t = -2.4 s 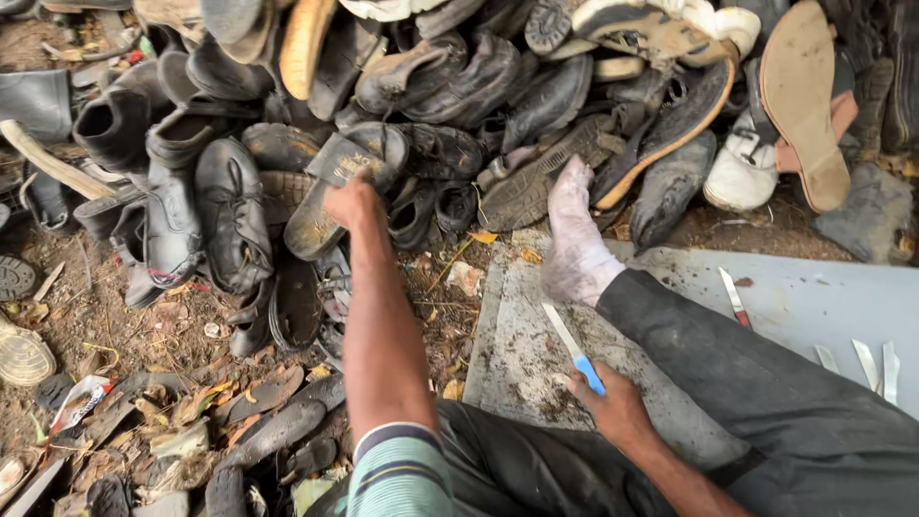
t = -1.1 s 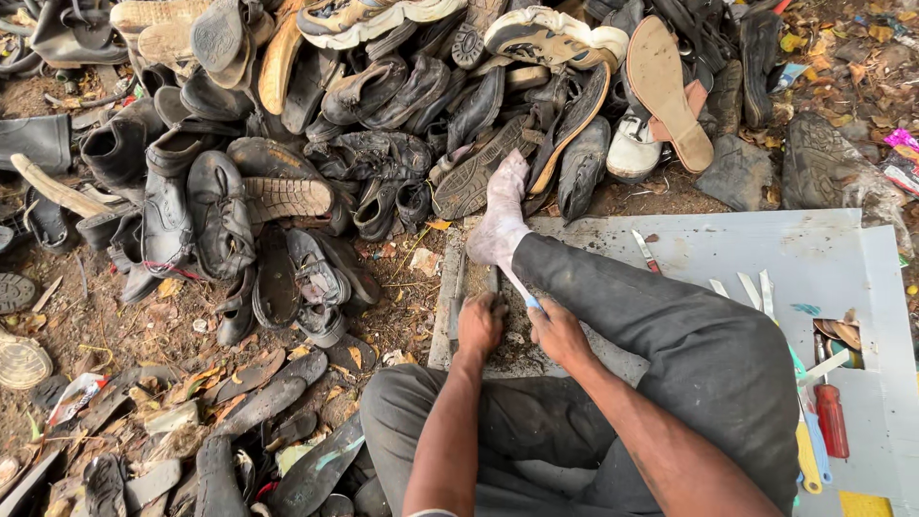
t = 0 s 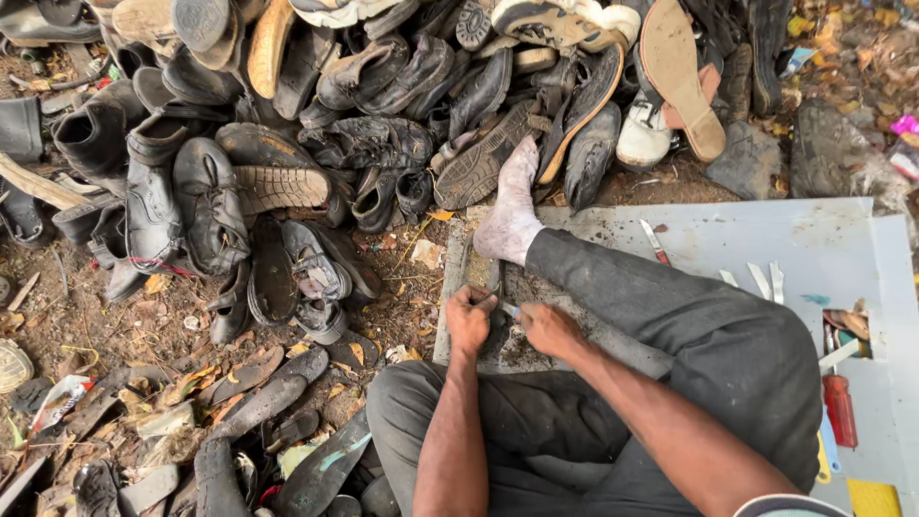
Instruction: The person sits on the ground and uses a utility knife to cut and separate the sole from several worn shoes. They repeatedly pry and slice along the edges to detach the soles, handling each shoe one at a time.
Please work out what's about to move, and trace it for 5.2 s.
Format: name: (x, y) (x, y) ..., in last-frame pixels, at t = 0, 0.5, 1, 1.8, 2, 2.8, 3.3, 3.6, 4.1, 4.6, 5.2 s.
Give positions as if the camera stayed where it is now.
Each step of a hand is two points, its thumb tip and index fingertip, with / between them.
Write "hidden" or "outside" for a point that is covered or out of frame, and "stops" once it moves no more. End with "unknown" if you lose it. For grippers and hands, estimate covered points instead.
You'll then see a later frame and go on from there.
blue-handled utility knife: (514, 312) (520, 298) (455, 294) hidden hidden (476, 357) (523, 314) (565, 295) (571, 292) (552, 292) (531, 296)
dark slide sandal sole: (488, 294) (488, 305) (485, 299) (488, 294) (486, 288) (488, 313) (488, 313) (495, 296) (489, 356) hidden hidden
dark sandal strap: hidden (445, 314) (460, 320) (465, 328) (462, 320) (362, 345) hidden hidden hidden hidden hidden
worn dark brown shoe sole: (270, 276) (270, 276) (270, 276) (270, 276) (270, 276) (270, 276) (270, 276) (270, 276) (270, 276) (270, 276) (357, 319)
gray laced sneaker with torn toe: (312, 261) (312, 261) (312, 261) (312, 261) (312, 261) (312, 261) (312, 261) (312, 261) (312, 261) (312, 261) (356, 275)
left hand: (494, 300)/(490, 300) (419, 280)/(414, 296) (443, 317)/(445, 309) (457, 321)/(459, 314) (448, 313)/(451, 309) (340, 341)/(338, 335) (310, 372)/(293, 376) (502, 330)/(470, 328) (456, 380)/(455, 371) (190, 286)/(165, 305) (385, 363)/(387, 363)
right hand: (524, 320)/(532, 326) (537, 317)/(536, 308) (471, 307)/(466, 293) (486, 333)/(478, 315) (484, 333)/(472, 314) (495, 368)/(489, 354) (537, 329)/(535, 314) (583, 320)/(578, 301) (585, 314)/(581, 295) (568, 314)/(564, 294) (549, 319)/(543, 299)

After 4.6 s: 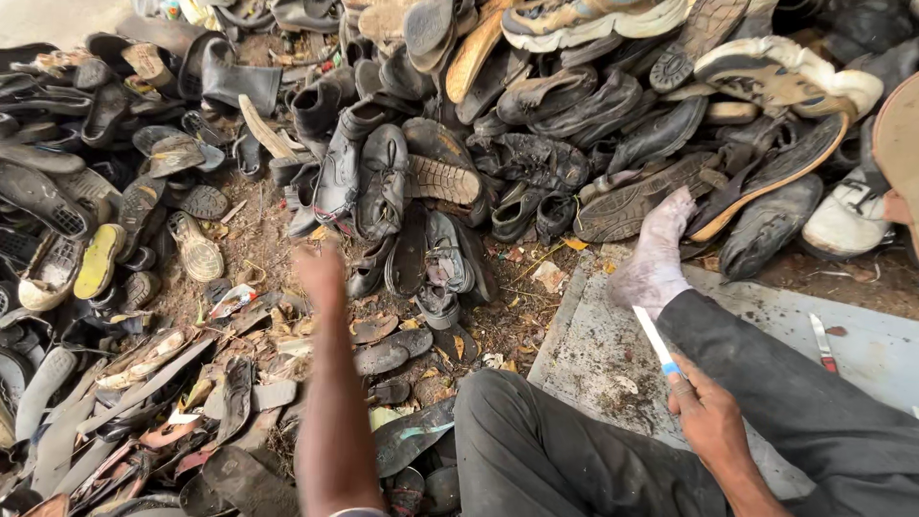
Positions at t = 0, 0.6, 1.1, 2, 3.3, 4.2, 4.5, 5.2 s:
blue-handled utility knife: (661, 349) (635, 345) (683, 353) (588, 312) (587, 322) (594, 327) (598, 331) (621, 338)
worn dark brown shoe sole: (408, 254) (460, 313) (584, 321) (588, 324) (599, 329) (604, 331) stops
gray laced sneaker with torn toe: (448, 254) (467, 272) (458, 274) stops
dark gray worn sneaker: (438, 303) (417, 284) stops
left hand: (334, 240)/(311, 250) (471, 361)/(473, 361) (573, 356)/(543, 349) (570, 337)/(568, 336) (573, 335)/(566, 332) (566, 314)/(563, 312) (566, 319)/(567, 324) (600, 329)/(585, 333)
right hand: (672, 377)/(673, 355) (649, 376)/(648, 352) (694, 392)/(694, 365) (605, 332)/(601, 316) (606, 341)/(602, 323) (613, 340)/(600, 325) (616, 346)/(605, 328) (640, 355)/(636, 339)

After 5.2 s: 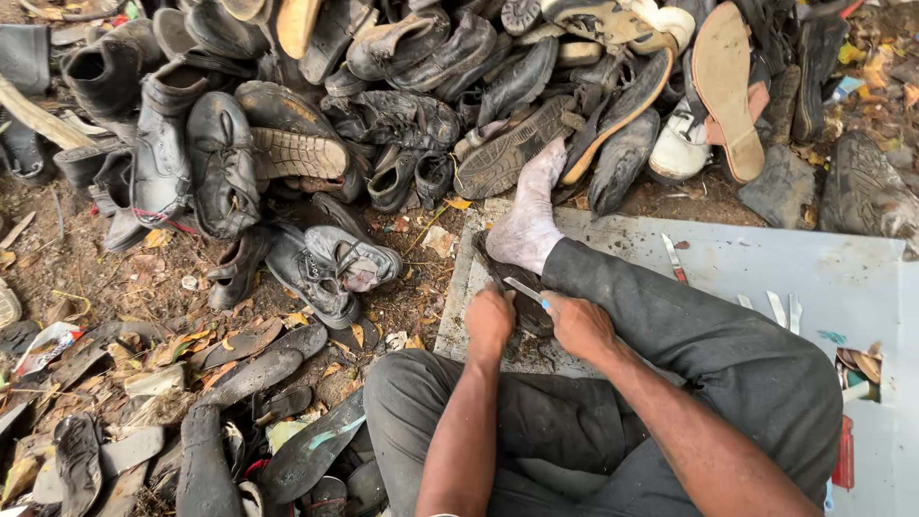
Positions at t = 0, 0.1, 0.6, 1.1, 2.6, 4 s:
blue-handled utility knife: (531, 294) (536, 291) (560, 313) (556, 339) (510, 354) (562, 310)
left hand: (510, 287)/(496, 295) (511, 292)/(501, 299) (525, 312)/(529, 303) (526, 307)/(526, 311) (500, 270)/(505, 259) (228, 210)/(213, 215)
right hand: (551, 307)/(545, 292) (554, 309)/(548, 295) (575, 330)/(573, 317) (564, 356)/(557, 350) (510, 353)/(504, 350) (565, 323)/(556, 318)

